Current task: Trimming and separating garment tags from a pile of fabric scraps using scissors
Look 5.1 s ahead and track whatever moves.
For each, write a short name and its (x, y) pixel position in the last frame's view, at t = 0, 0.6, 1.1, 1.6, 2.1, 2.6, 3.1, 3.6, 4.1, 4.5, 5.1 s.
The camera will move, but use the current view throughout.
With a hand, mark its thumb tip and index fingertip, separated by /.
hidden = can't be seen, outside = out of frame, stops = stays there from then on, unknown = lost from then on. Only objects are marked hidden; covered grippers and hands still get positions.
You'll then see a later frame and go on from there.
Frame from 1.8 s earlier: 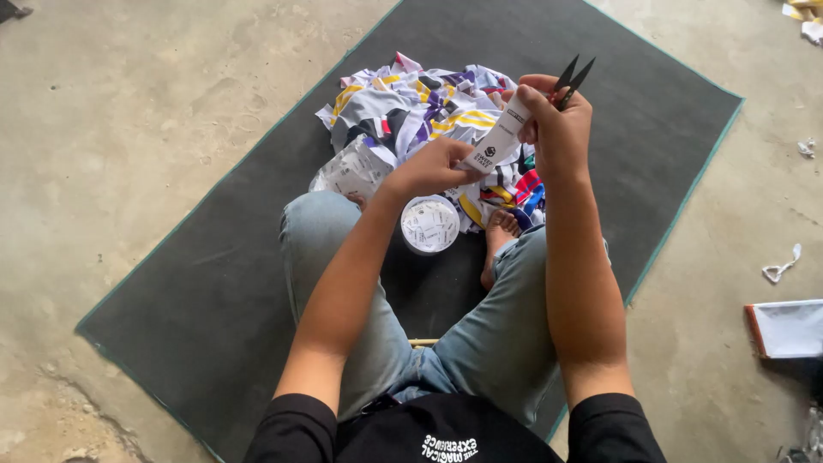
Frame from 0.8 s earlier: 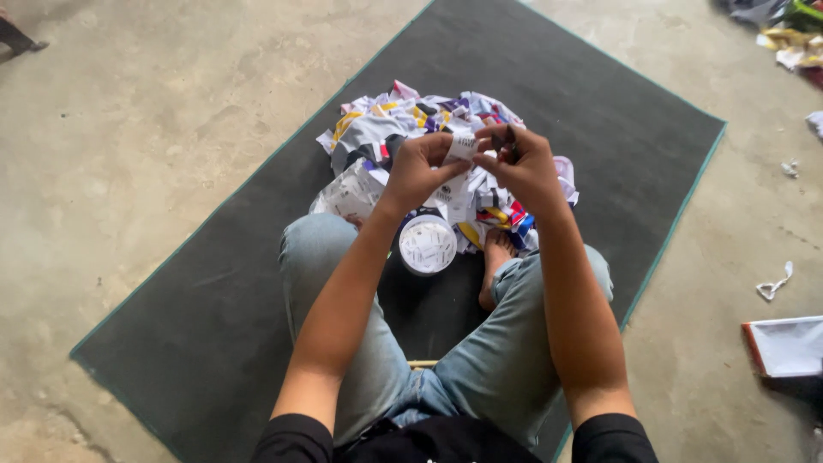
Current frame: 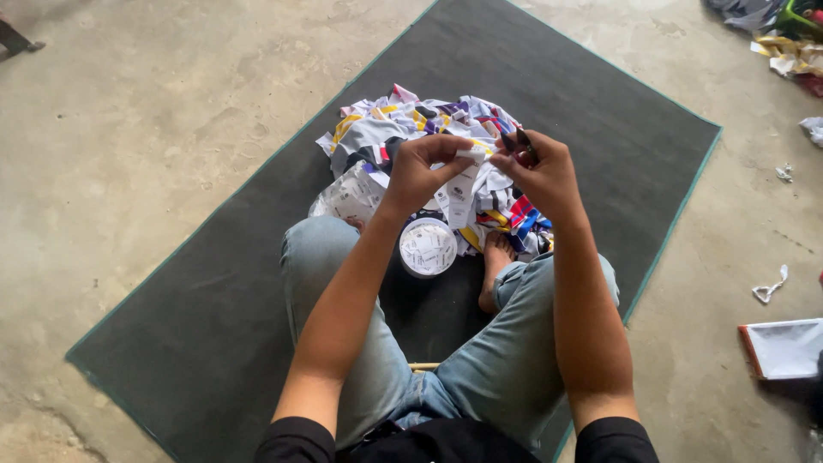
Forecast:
black thread snips: (521, 148) (529, 144) (498, 156) (493, 166) (493, 168) (499, 168) (488, 165) (480, 159) (491, 137) (488, 132) (491, 128)
white printed label ribbon: (465, 165) (460, 168) (460, 178) (459, 190) (460, 190) (454, 185) (456, 186) (456, 184) (455, 175) (449, 171) (440, 167)
left hand: (470, 161)/(473, 140) (464, 160)/(467, 134) (476, 170)/(479, 144) (482, 175)/(486, 147) (477, 169)/(478, 159) (470, 158)/(471, 152) (473, 161)/(470, 156) (469, 152)/(466, 146) (470, 141)/(466, 131) (456, 139)/(455, 128) (446, 132)/(447, 122)
right hand: (491, 157)/(496, 144) (535, 129)/(529, 137) (507, 140)/(506, 142) (494, 153)/(496, 142) (485, 156)/(489, 147) (479, 162)/(475, 154) (471, 166)/(470, 159) (470, 156)/(466, 147) (485, 139)/(484, 126) (486, 133)/(483, 119) (486, 131)/(487, 116)

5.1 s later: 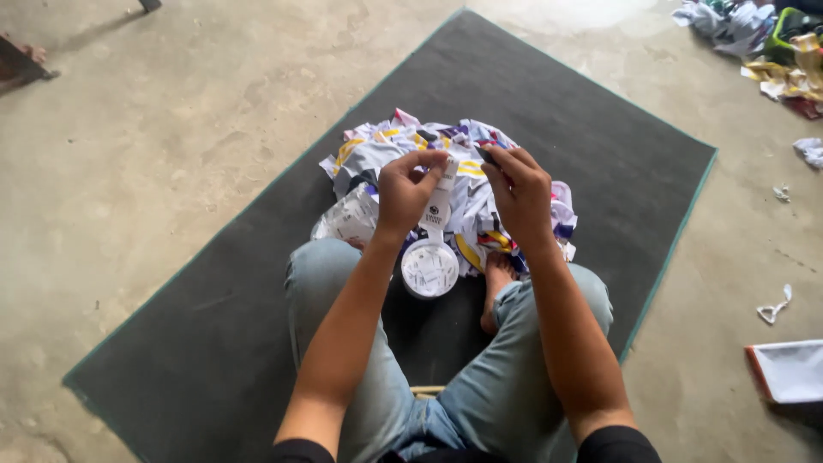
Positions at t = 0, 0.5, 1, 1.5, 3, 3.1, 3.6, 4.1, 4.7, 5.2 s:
black thread snips: (489, 158) (488, 157) (489, 156) (494, 158) (488, 189) (489, 186) (488, 188) (488, 190) (494, 187) (488, 193)
white printed label ribbon: (440, 195) (441, 195) (440, 193) (440, 195) (448, 197) (444, 195) (444, 199) (453, 201) (462, 204) (463, 208)
left hand: (445, 162)/(446, 153) (447, 167)/(448, 152) (443, 170)/(446, 152) (440, 174)/(439, 150) (452, 196)/(448, 154) (450, 191)/(445, 154) (453, 194)/(446, 155) (457, 208)/(454, 162) (462, 212)/(465, 162) (467, 215)/(469, 164)
right hand: (484, 161)/(484, 147) (483, 163)/(483, 147) (486, 159)/(484, 145) (491, 164)/(481, 157) (479, 198)/(483, 194) (484, 199)/(487, 190) (484, 199)/(485, 187) (481, 201)/(492, 201) (491, 185)/(502, 192) (482, 190)/(495, 196)

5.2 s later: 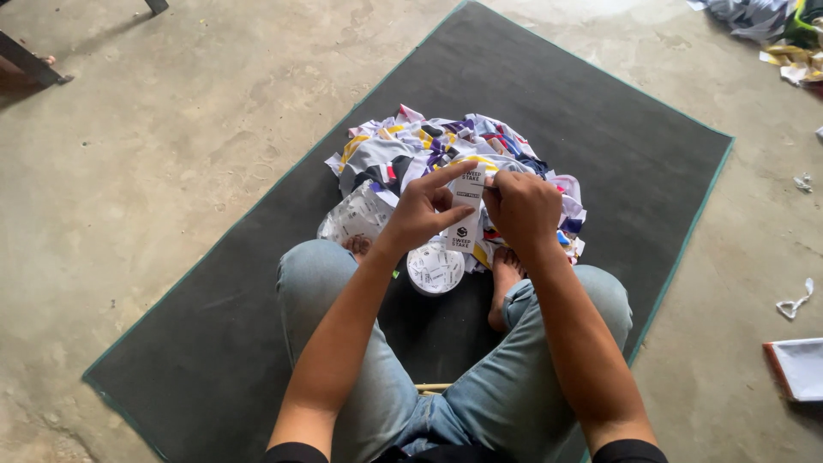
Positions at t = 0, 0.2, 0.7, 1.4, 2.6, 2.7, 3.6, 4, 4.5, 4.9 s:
black thread snips: (494, 188) (493, 189) (492, 189) (489, 191) hidden hidden hidden (505, 181) (504, 175) (543, 174)
white printed label ribbon: (467, 203) (470, 202) (469, 203) (467, 206) (469, 208) (466, 211) (471, 204) (461, 192) (456, 188) (439, 191)
cut white garment tag: hidden hidden hidden hidden hidden hidden hidden hidden (458, 219) (492, 190)
left hand: (471, 211)/(473, 159) (475, 209)/(479, 157) (473, 211)/(475, 158) (473, 212)/(477, 156) (474, 216)/(480, 163) (476, 216)/(482, 162) (474, 211)/(479, 162) (465, 206)/(465, 156) (461, 200)/(458, 158) (449, 202)/(445, 166)
right hand: (488, 185)/(500, 191) (487, 183)/(501, 189) (490, 184)/(501, 190) (485, 179)/(498, 186) (494, 194)/(496, 199) (495, 190)/(497, 196) (493, 188)/(499, 191) (479, 180)/(484, 200) (475, 183)/(481, 182) (514, 175)/(520, 177)

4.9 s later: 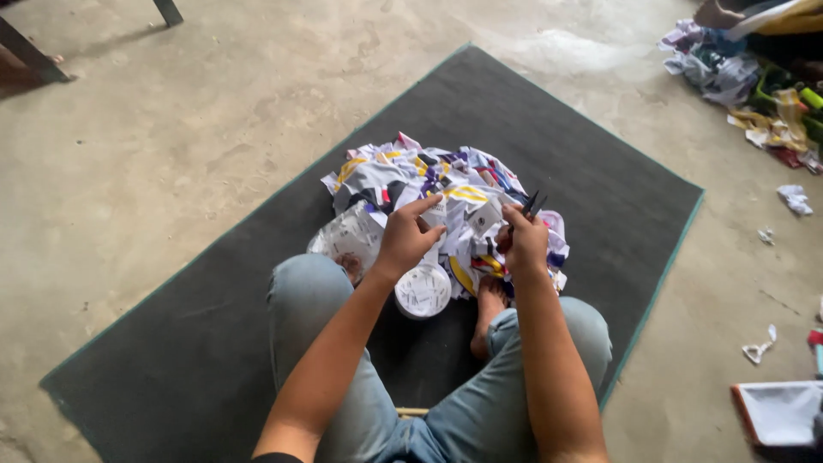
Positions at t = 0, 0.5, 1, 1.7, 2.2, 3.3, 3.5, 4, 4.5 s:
black thread snips: (531, 208) (520, 236) (489, 278) (458, 271) (477, 206) (422, 301) (426, 236) (515, 172) (531, 174)
white printed label ribbon: (433, 216) (418, 213) (341, 238) (326, 195) (379, 226) (397, 217) (409, 193) (465, 181) (465, 186)
cut white garment tag: (484, 219) (480, 252) (474, 287) (431, 283) (410, 290) (414, 285) (413, 284) (413, 284) hidden
left hand: (443, 227)/(441, 193) (410, 191)/(412, 170) (299, 217)/(284, 205) (315, 183)/(285, 135) (382, 192)/(369, 165) (407, 192)/(406, 168) (425, 162)/(430, 146) (448, 212)/(458, 206) (425, 220)/(437, 216)
right hand: (504, 207)/(509, 209) (500, 236)/(508, 237) (476, 284)/(482, 280) (442, 275)/(447, 275) (456, 212)/(458, 208) (421, 304)/(417, 296) (422, 236)/(421, 209) (483, 172)/(473, 155) (492, 166)/(492, 154)

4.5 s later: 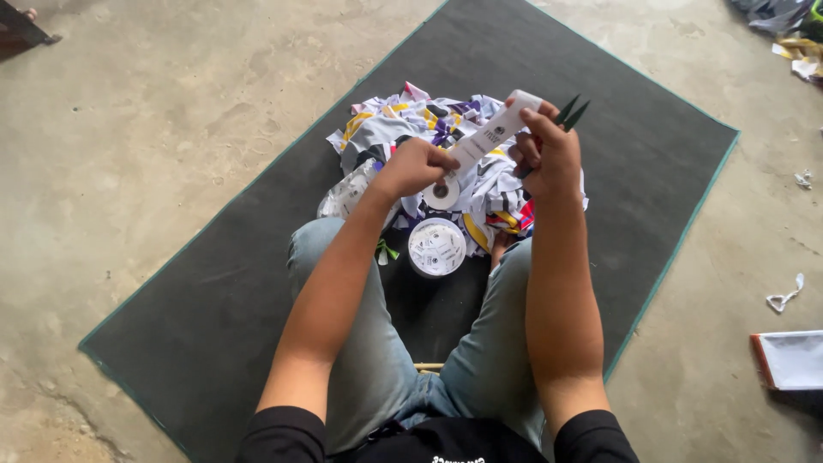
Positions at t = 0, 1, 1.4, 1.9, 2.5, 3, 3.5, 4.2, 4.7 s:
black thread snips: (567, 117) (507, 142) (500, 164) (488, 180) (507, 177) (510, 183) (510, 143) (501, 146) (510, 151)
white printed label ribbon: (491, 134) (472, 130) (470, 146) (453, 150) (475, 171) (482, 167) (463, 132) (465, 154) (468, 162)
left hand: (446, 174)/(459, 169) (482, 141)/(488, 123) (483, 161)/(477, 139) (463, 131)/(451, 122) (474, 160)/(471, 166) (482, 181)/(479, 151) (470, 160)/(444, 115) (473, 164)/(471, 135) (486, 168)/(491, 134)
right hand: (523, 110)/(523, 96) (470, 147)/(474, 143) (461, 179)/(470, 166) (459, 196)/(464, 185) (472, 195)/(481, 189) (482, 197)/(486, 193) (478, 146)/(482, 139) (472, 152)/(476, 155) (482, 155)/(483, 157)

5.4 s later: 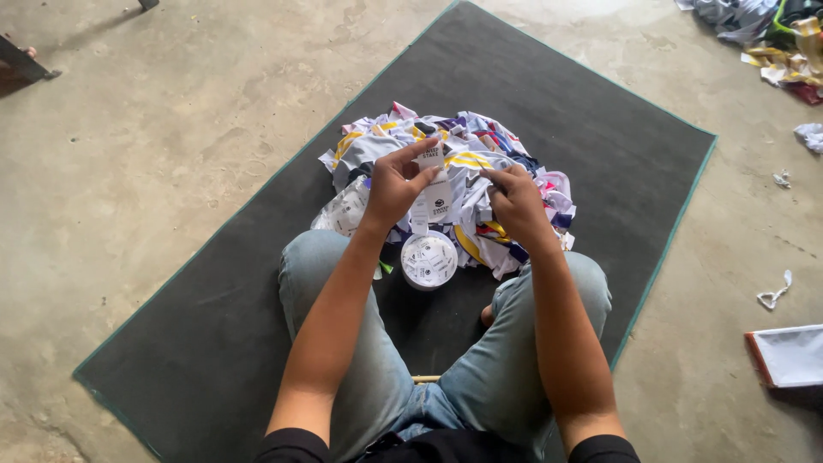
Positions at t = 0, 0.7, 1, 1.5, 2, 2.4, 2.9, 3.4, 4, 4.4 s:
black thread snips: (498, 184) (490, 169) (492, 174) (481, 178) (480, 181) (476, 182) stops
white printed label ribbon: (435, 180) (439, 185) (441, 189) (446, 190) (453, 195) stops
left hand: (438, 171)/(435, 139) (442, 176)/(448, 141) (447, 182)/(449, 139) (454, 190)/(456, 145) (460, 195)/(462, 151) (461, 200)/(464, 154) stops
right hand: (493, 188)/(480, 170) (515, 146)/(492, 188) (491, 153)/(503, 165) (488, 161)/(498, 166) (501, 168)/(494, 162) (492, 170)/(485, 164) stops

